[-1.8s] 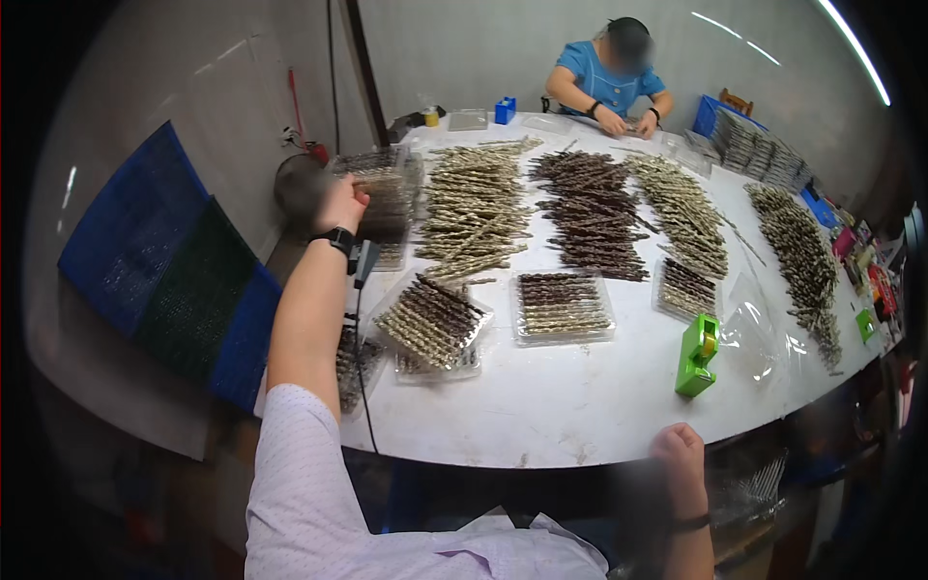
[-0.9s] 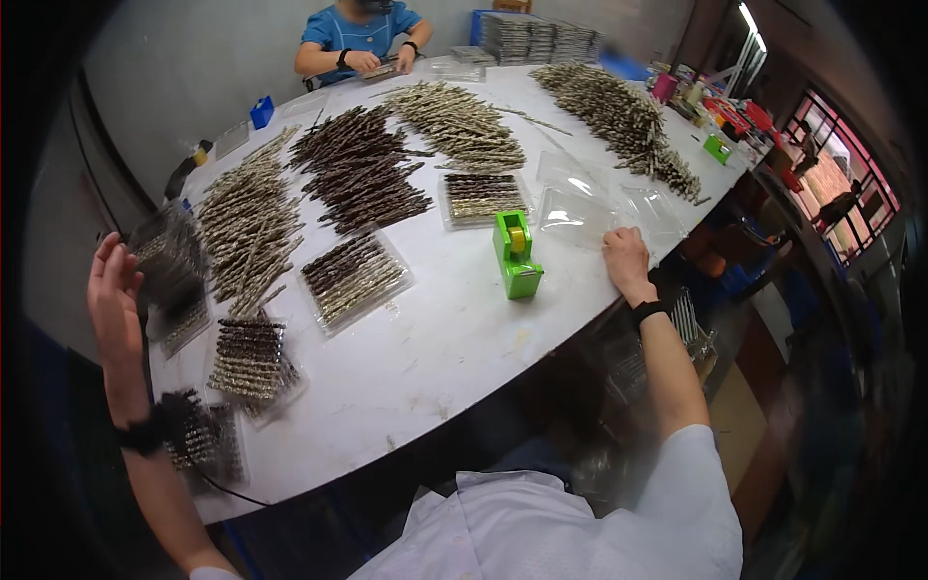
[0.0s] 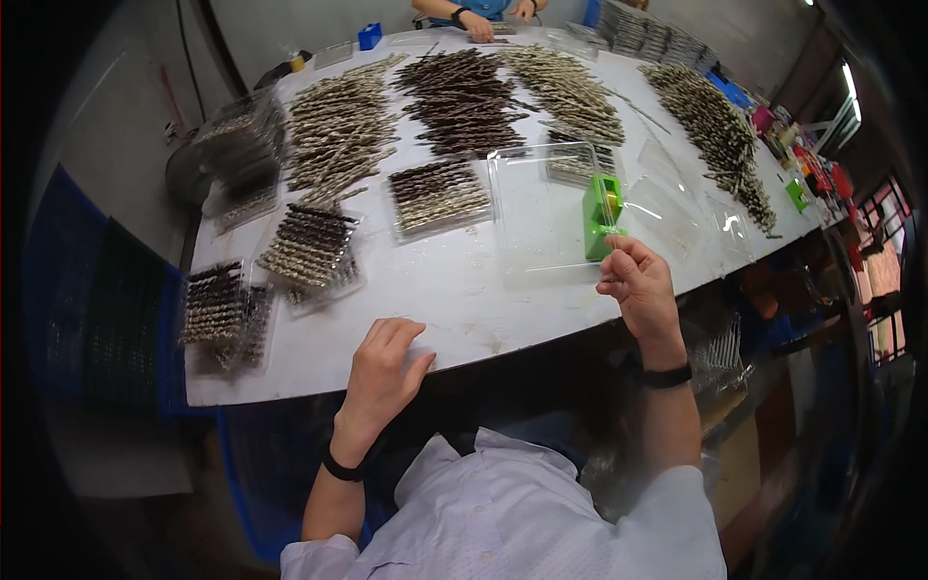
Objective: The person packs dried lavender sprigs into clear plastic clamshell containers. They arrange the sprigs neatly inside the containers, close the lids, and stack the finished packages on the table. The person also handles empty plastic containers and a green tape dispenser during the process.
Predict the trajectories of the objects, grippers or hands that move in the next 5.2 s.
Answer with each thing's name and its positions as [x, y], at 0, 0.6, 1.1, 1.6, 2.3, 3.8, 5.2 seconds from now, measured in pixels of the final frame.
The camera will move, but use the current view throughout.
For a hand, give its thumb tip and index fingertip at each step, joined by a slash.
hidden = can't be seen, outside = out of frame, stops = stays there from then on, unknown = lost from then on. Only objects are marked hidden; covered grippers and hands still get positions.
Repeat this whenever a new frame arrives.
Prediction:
clear tray of light and dark sticks: [309, 244] [309, 244] [309, 244] [309, 244] [320, 242] [484, 333] [603, 344]
clear plastic lid: [548, 215] [468, 211] [305, 233] [305, 241] [306, 243] [482, 327] [616, 346]
left hand: [425, 356]/[420, 330] [355, 297]/[331, 263] [323, 320]/[297, 298] [254, 331]/[242, 317] [333, 310]/[314, 275] [470, 340]/[476, 322] [586, 332]/[596, 330]
right hand: [616, 249]/[604, 242] [536, 240]/[524, 230] [366, 193]/[373, 208] [348, 197]/[355, 211] [363, 186]/[378, 190] [555, 354]/[546, 349] [604, 443]/[599, 446]

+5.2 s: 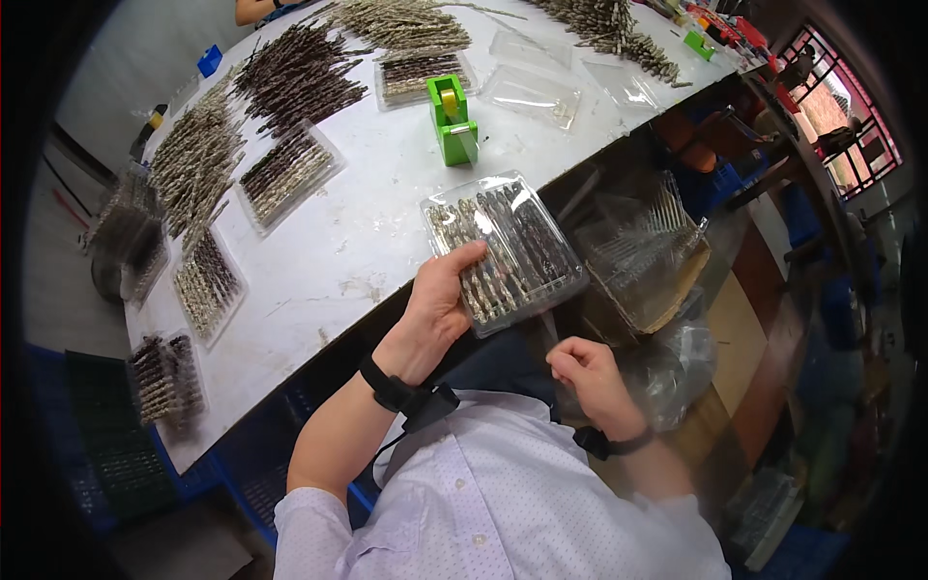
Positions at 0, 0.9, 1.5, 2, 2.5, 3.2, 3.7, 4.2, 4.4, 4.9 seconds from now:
clear tray of light and dark sticks: [505, 251] [503, 242] [487, 244] [497, 291] [495, 276] [509, 384] [448, 363] [133, 235] [126, 271] [103, 271]
clear plastic lid: [505, 248] [503, 240] [487, 241] [497, 291] [495, 276] [510, 384] [450, 363] [118, 241] [120, 270] [99, 269]
left hand: [478, 245]/[492, 239] [481, 242]/[492, 232] [471, 252]/[480, 231] [482, 318]/[484, 300] [476, 310]/[473, 296] [489, 395]/[502, 377] [440, 387]/[450, 370] [132, 241]/[139, 255] [126, 274]/[134, 289] [106, 294]/[111, 293]
right hand: [550, 358]/[546, 362] [577, 206]/[571, 207] [502, 208]/[475, 189] [470, 150]/[472, 164] [464, 187]/[474, 195] [464, 330]/[467, 313] [526, 350]/[474, 284] [478, 204]/[475, 195] [480, 201]/[480, 200] [484, 208]/[486, 212]

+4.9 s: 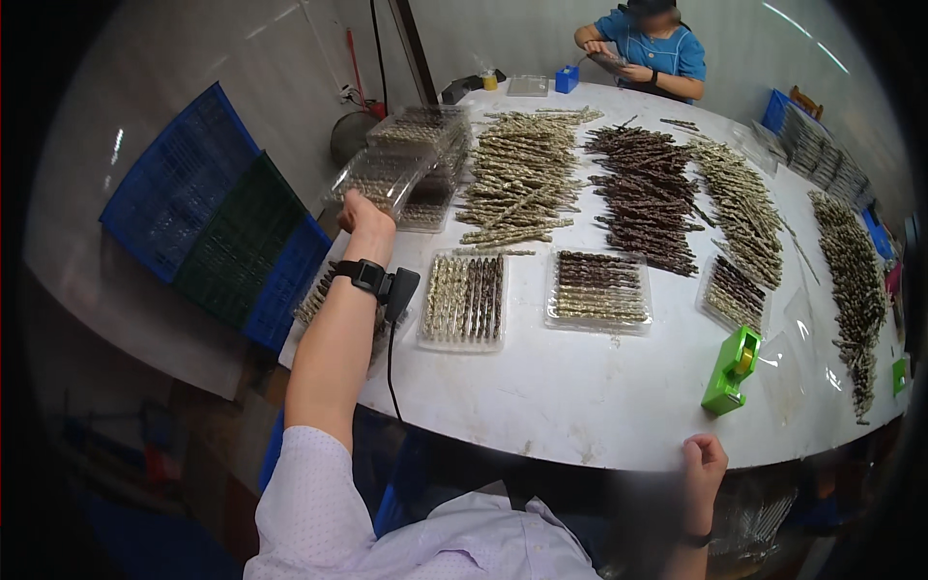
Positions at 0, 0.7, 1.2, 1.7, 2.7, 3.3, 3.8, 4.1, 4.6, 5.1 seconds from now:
clear tray of light and dark sticks: [377, 178] [426, 121] [433, 120] [412, 129] stops
clear plastic lid: [377, 177] [426, 119] [435, 117] [412, 131] stops
clear tray of light and dark sticks: [599, 290] [599, 290] [599, 290] [599, 290] [598, 286] [604, 335] [590, 393] [598, 393] [595, 399] [595, 401]
clear plastic lid: [784, 377] [784, 377] [784, 377] [784, 377] [836, 366] [667, 394] [596, 378] [603, 387] [596, 393] [596, 397]
left hand: [355, 184]/[359, 184] [399, 110]/[371, 121] [440, 131]/[426, 111] [414, 131]/[404, 110] [599, 335]/[616, 304] [567, 363]/[580, 356] [543, 445]/[545, 439] [557, 428]/[579, 395] [558, 426]/[576, 396] [557, 444]/[578, 407]
right hand: [690, 442]/[688, 445] [689, 445]/[687, 450] [686, 449]/[685, 454] [679, 440]/[678, 443] [822, 431]/[825, 430] [740, 415]/[734, 403] [666, 362]/[659, 368] [672, 380]/[670, 385] [665, 399]/[661, 403] [661, 411]/[660, 415]

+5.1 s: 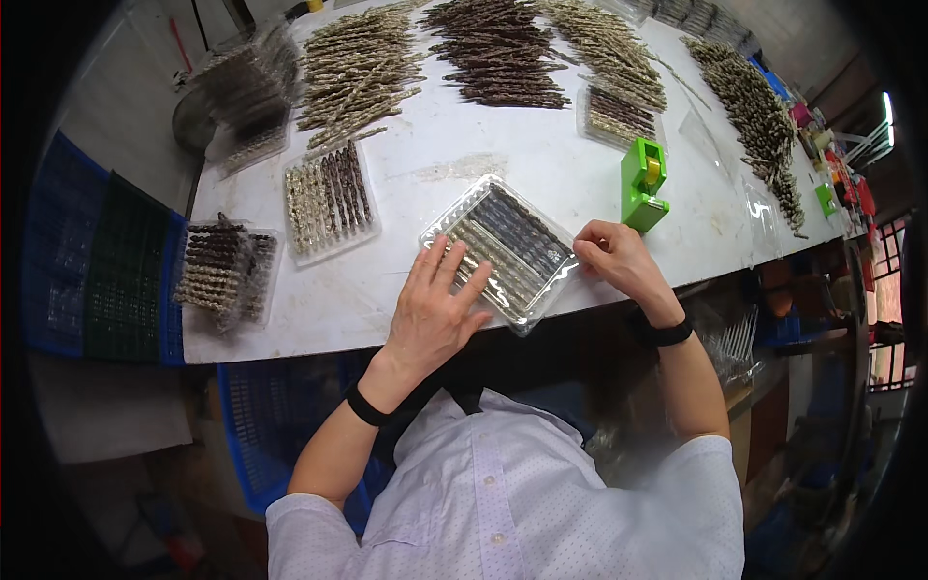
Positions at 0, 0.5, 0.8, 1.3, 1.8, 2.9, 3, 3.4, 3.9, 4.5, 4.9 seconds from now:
clear tray of light and dark sticks: [502, 252] [506, 258] [502, 261] [517, 294] [547, 331] [602, 322] [608, 319] [639, 319] [638, 317] [647, 315] [647, 312]
clear plastic lid: [502, 249] [506, 256] [503, 259] [518, 293] [549, 330] [604, 322] [610, 318] [640, 318] [639, 316] [649, 314] [649, 312]
left hand: [482, 317]/[486, 266] [501, 334]/[506, 276] [501, 333]/[523, 302] [497, 350]/[514, 335] [483, 321]/[475, 297] [585, 315]/[592, 308] [589, 313]/[596, 305] [618, 303]/[628, 301] [616, 302]/[625, 301] [625, 307]/[632, 298] [627, 306]/[634, 296]
right hand: [580, 246]/[581, 252] [583, 257]/[581, 263] [583, 258]/[581, 264] [588, 313]/[590, 316] [589, 346]/[578, 340] [683, 305]/[680, 316] [678, 342]/[674, 352] [639, 438]/[632, 442] [629, 336]/[633, 319] [687, 317]/[680, 315] [660, 337]/[658, 309]

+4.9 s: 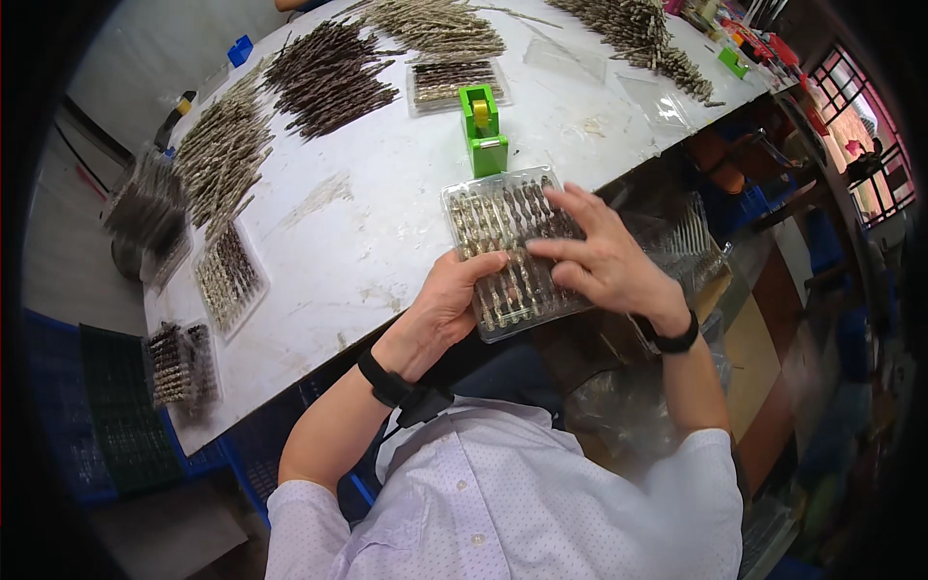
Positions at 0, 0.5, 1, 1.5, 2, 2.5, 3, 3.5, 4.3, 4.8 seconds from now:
clear tray of light and dark sticks: [519, 252] [513, 305] [510, 297] [542, 369] [500, 378] [250, 207] [138, 191] [139, 195] [127, 190] [127, 190]
clear plastic lid: [519, 251] [513, 303] [510, 297] [542, 369] [500, 378] [249, 206] [137, 190] [139, 194] [126, 189] [126, 189]
left hand: [504, 255]/[513, 241] [498, 319]/[507, 297] [497, 323]/[498, 306] [493, 382]/[505, 357] [477, 390]/[488, 377] [228, 239]/[202, 230] [103, 212]/[110, 212] [104, 227]/[107, 223] [280, 137]/[282, 123] [433, 127]/[447, 108]
right hand: [555, 271]/[539, 243] [550, 262]/[526, 242] [492, 192]/[500, 199] [519, 327]/[523, 323] [491, 331]/[470, 298] [544, 189]/[527, 178] [559, 216]/[553, 212] [573, 218]/[564, 214] [667, 116]/[676, 121] [696, 151]/[700, 152]

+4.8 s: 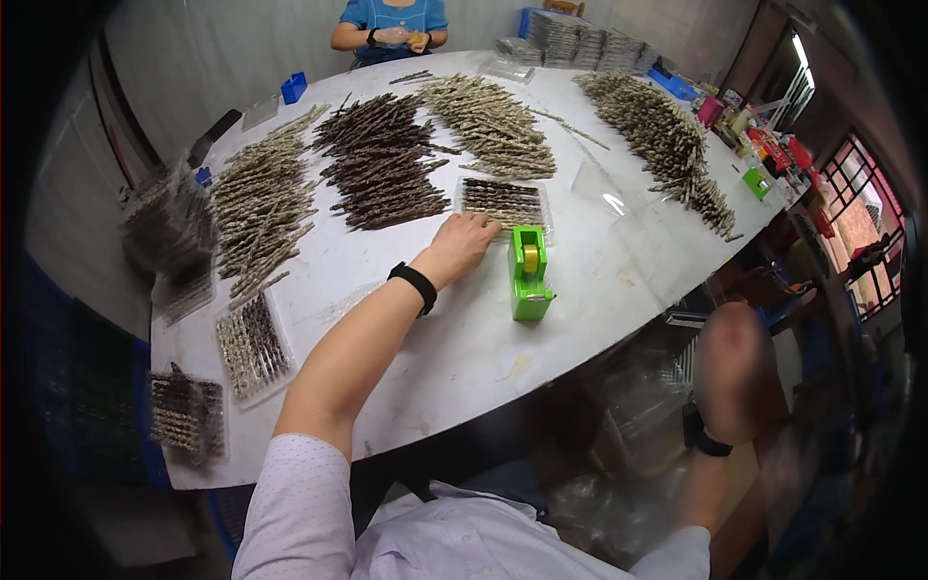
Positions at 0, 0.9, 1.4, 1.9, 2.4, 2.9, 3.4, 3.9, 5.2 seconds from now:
clear tray of light and dark sticks: [503, 206] [429, 268] [431, 363] [434, 367] [436, 374] [473, 436] [466, 436] [480, 425] [541, 383]
clear plastic lid: [679, 268] [535, 272] [457, 329] [438, 357] [439, 367] [477, 431] [469, 430] [481, 418] [539, 377]
left hand: [478, 241]/[494, 224] [386, 296]/[398, 287] [387, 395]/[396, 381] [425, 421]/[430, 384] [432, 434]/[434, 402] [429, 451]/[437, 434] [443, 439]/[454, 419] [461, 419]/[471, 406] [515, 370]/[526, 366]
right hand: [716, 318]/[719, 319] [629, 284]/[626, 289] [542, 306]/[539, 307] [507, 330]/[511, 335] [510, 368]/[524, 369] [517, 432]/[504, 427] [523, 417]/[516, 413] [540, 269]/[535, 276] [534, 396]/[539, 368]

